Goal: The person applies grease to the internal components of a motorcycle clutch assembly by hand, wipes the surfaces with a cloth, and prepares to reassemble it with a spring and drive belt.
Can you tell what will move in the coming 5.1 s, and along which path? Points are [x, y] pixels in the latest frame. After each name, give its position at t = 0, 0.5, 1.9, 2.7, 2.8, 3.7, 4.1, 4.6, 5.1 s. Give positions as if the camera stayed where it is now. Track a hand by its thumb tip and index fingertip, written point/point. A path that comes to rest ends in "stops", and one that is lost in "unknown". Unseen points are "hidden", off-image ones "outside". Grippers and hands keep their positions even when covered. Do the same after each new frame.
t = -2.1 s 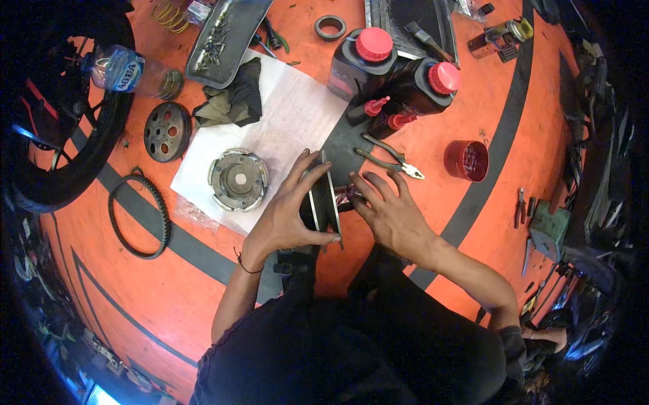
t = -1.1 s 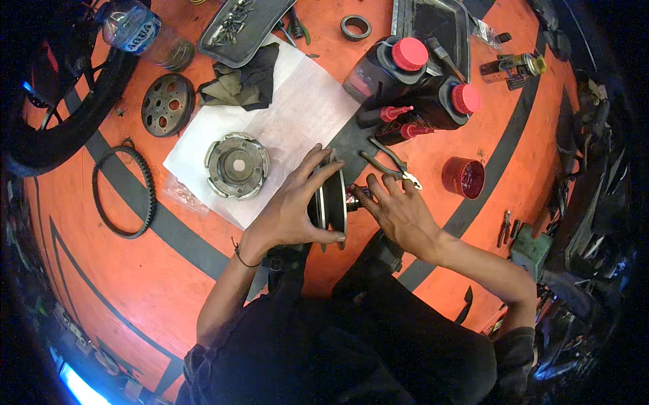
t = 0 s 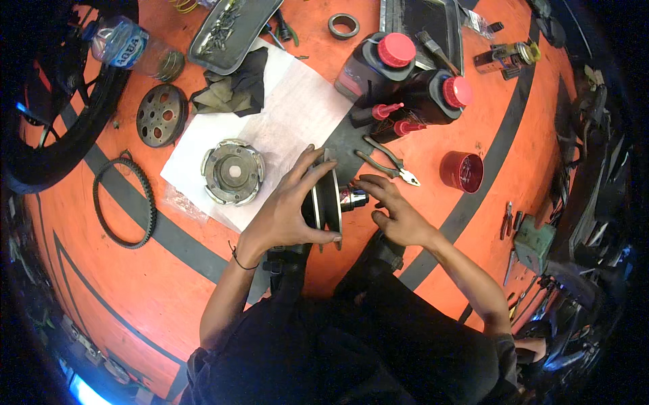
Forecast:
silver clutch pulley assembly: [328, 199] [347, 199] [369, 198] [388, 197] [384, 200] [353, 206] [366, 218] stops
dark olive rag: [233, 88] [233, 88] [233, 88] [233, 88] [233, 88] [233, 88] [242, 86] [347, 143] [444, 167]
left hand: [335, 240]/[334, 163] [329, 239]/[332, 163] [328, 235]/[327, 161] [295, 200]/[298, 157] [305, 192]/[303, 163] [317, 189]/[311, 188] [242, 100]/[230, 101] [322, 181]/[321, 133] [418, 169]/[437, 144]
right hand: [381, 216]/[356, 185] [368, 221]/[345, 189] [380, 230]/[368, 195] [413, 212]/[429, 188] [416, 217]/[430, 192] [413, 209]/[420, 186] [406, 196]/[404, 170] [392, 175]/[347, 191] [426, 189]/[414, 185]

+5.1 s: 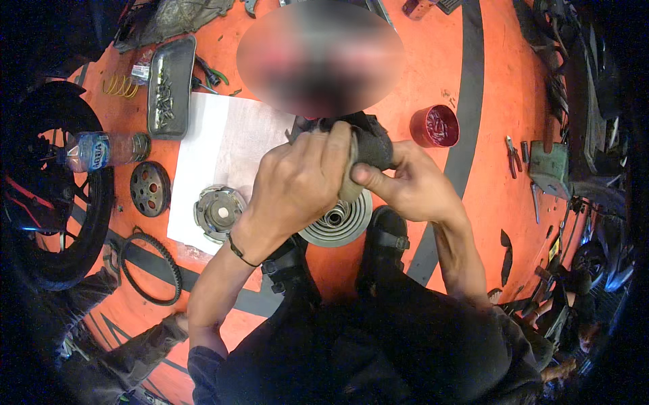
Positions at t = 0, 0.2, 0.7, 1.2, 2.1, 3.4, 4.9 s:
dark olive rag: [360, 145] [382, 148] [332, 182] [430, 215] [440, 211] [420, 176] [358, 167]
dark-handled combination pliers: [356, 152] [356, 152] [356, 152] [356, 152] [308, 183] hidden hidden
left hand: [339, 158]/[341, 127] [361, 158]/[365, 130] [312, 189]/[310, 159] [357, 233]/[355, 221] [308, 227]/[290, 179] [256, 223]/[259, 216] [299, 198]/[294, 195]
right hand: [347, 176]/[343, 175] [364, 184]/[359, 161] [414, 176]/[382, 159] [435, 204]/[436, 188] [420, 208]/[430, 189] [439, 186]/[450, 172] [355, 198]/[337, 189]

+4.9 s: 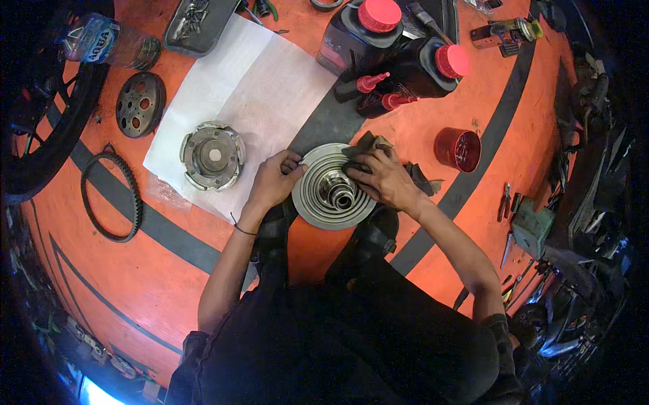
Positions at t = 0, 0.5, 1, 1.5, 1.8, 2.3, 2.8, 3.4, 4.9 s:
dark olive rag: [380, 158] [391, 170] [408, 198] [408, 183] [399, 200] [400, 197] [424, 197] [418, 196] [432, 222]
black flanged collar sleeve: [326, 2] [326, 2] [326, 2] [326, 2] [326, 2] [326, 2] [326, 2] outside [282, 135]
left hand: [304, 167]/[298, 161] [307, 165]/[301, 153] [332, 155]/[330, 140] [338, 150]/[337, 136] [337, 151]/[337, 134] [339, 151]/[336, 131] [297, 162]/[289, 144] [311, 15]/outside [254, 129]/[263, 116]
right hand: [363, 187]/[350, 172] [361, 187]/[348, 175] [393, 189]/[394, 185] [361, 187]/[346, 174] [362, 220]/[358, 194] [359, 226]/[352, 210] [414, 208]/[434, 191] [412, 190]/[429, 187] [443, 180]/[453, 166]

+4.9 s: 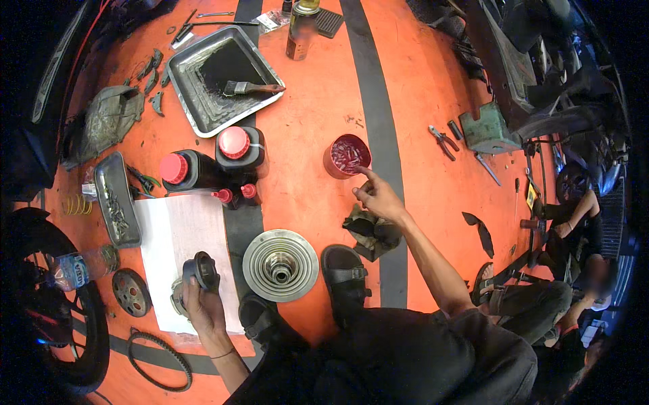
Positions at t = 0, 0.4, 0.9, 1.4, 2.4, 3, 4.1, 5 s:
black flanged collar sleeve: [202, 271] [203, 272] [204, 272] [224, 269] [234, 276] [222, 273] [240, 280] [232, 280]
left hand: [188, 277]/[191, 263] [194, 281]/[192, 263] [190, 282]/[191, 267] [199, 277]/[209, 249] [222, 284]/[219, 257] [226, 297]/[203, 248] [213, 264]/[239, 276] [239, 290]/[221, 269]
right hand: [355, 191]/[358, 170] [347, 182]/[345, 170] [354, 179]/[340, 167] [274, 307]/[237, 261] [280, 293]/[237, 277] [279, 250]/[236, 261] [280, 241]/[245, 261] [252, 259]/[226, 283]

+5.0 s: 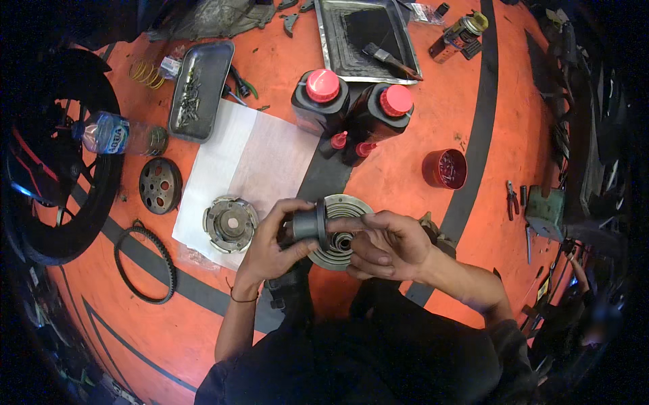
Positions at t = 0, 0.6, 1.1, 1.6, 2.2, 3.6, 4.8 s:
dark olive rag: [437, 235] [437, 235] [422, 242] [433, 238] [428, 241] stops
black flanged collar sleeve: [310, 225] [312, 223] [338, 245] [349, 238] [344, 235] [343, 242] [329, 237]
left hand: [316, 238]/[309, 208] [307, 242]/[306, 217] [327, 264]/[336, 237] [335, 258]/[351, 225] [328, 253]/[327, 228] [324, 254]/[341, 229] [332, 253]/[331, 233]
right hand: [365, 215]/[321, 226] [469, 209]/[450, 187] [427, 242]/[434, 239] [405, 241]/[422, 225] [295, 282]/[276, 246] [360, 256]/[353, 219] [314, 216]/[313, 186]

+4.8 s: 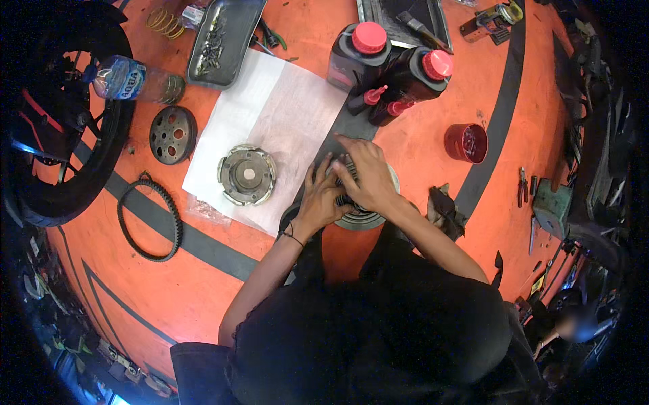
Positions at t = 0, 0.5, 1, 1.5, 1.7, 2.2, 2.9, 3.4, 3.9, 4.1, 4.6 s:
dark olive rag: [445, 212] [445, 212] [445, 212] [445, 212] [441, 207] [440, 213] [403, 213] [407, 225] [380, 203] [371, 228] [375, 232]
black flanged collar sleeve: [350, 194] [366, 198] stops
left hand: [350, 212]/[351, 191] [349, 208]/[364, 185] [344, 198]/[361, 183] [346, 202]/[364, 178] [335, 190]/[337, 161] [340, 170]/[334, 163] [317, 168]/[313, 163] [320, 164]/[318, 168] [327, 173]/[326, 172] stops
right hand: [341, 170]/[343, 140] [382, 212]/[377, 173] [379, 209]/[372, 179] [383, 211]/[382, 177] [431, 210]/[446, 194] [441, 204]/[444, 196] [379, 221]/[380, 209] [400, 203]/[405, 212] [378, 206]/[380, 193] [357, 240]/[353, 225] [377, 230]/[376, 219]

